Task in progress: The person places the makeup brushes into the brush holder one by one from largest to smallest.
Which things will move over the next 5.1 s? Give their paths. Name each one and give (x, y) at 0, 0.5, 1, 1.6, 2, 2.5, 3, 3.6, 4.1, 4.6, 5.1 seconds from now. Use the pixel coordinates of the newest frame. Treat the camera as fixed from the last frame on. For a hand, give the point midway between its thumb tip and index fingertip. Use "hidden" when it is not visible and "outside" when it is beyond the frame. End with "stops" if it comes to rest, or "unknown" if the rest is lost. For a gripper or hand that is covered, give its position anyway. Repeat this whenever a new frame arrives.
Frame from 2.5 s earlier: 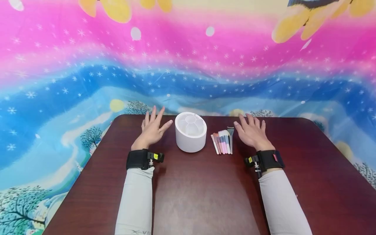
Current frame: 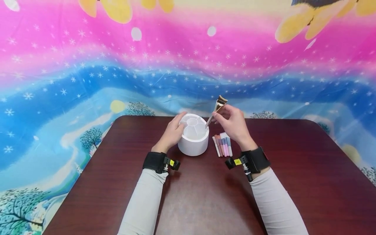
wide gold makeup brush: (214, 112) (209, 120) (203, 116) stops
white fluffy makeup brush: (229, 144) (229, 144) (229, 144) (229, 144) (229, 144) (230, 143) (233, 143) (236, 135) (233, 117) (224, 110) (214, 111)
right hand: (216, 113) (210, 120) (216, 115) (237, 127) (236, 135) (235, 141) (236, 141) (240, 134) (236, 115) (228, 108) (218, 110)

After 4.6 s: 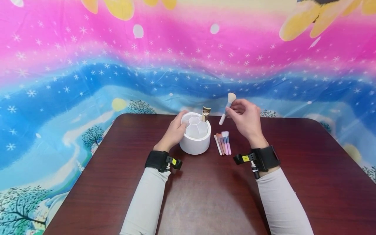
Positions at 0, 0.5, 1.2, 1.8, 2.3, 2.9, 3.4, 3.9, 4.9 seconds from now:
white fluffy makeup brush: (227, 109) (217, 110) (212, 116) (200, 118) stops
right hand: (230, 107) (221, 109) (214, 117) (217, 118) (228, 115) (233, 130) (230, 139) (231, 141) (236, 141)

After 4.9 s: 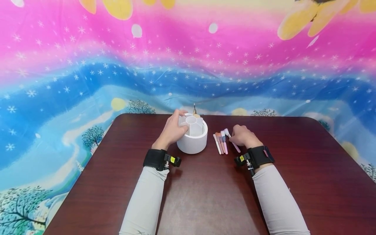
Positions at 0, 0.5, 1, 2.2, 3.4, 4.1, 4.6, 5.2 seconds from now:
pink makeup brush with pink-white bristles: (232, 140) (229, 127) (224, 114) (209, 119) (205, 122) stops
pink makeup brush with blue ferrule: (224, 142) (224, 142) (224, 142) (224, 142) (224, 142) (225, 142) (232, 141) (232, 121)
right hand: (235, 140) (230, 127) (225, 116) (211, 122) (228, 118) (229, 138) (233, 138) (232, 119)

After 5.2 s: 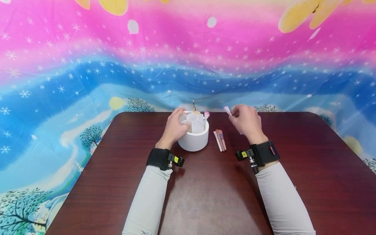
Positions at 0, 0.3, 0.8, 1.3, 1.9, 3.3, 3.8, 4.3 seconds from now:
pink makeup brush with blue ferrule: (232, 117) (228, 116) (216, 113) (209, 117) (207, 121) stops
right hand: (233, 116) (228, 112) (219, 111) (213, 114) (211, 117) (225, 121) (224, 132) (222, 136)

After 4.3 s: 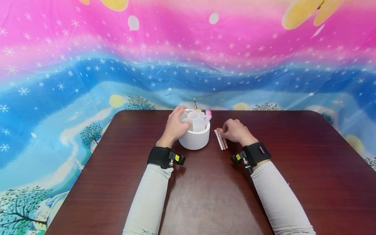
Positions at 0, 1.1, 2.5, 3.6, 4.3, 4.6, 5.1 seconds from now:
dusty pink brush with orange bristles: (224, 138) (224, 124) (211, 113) (205, 127) stops
right hand: (224, 134) (226, 123) (213, 115) (211, 118) (219, 122) (222, 126) (221, 134)

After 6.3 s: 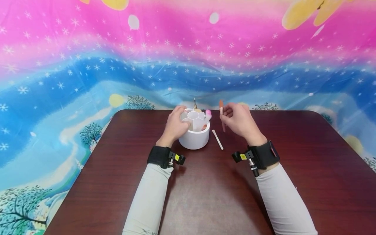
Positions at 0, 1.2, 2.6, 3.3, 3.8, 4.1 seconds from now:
slim rose-brown makeup brush: (222, 116) (205, 118) (202, 127) stops
right hand: (223, 114) (208, 114) (218, 115) (219, 134) (223, 139) (223, 138)

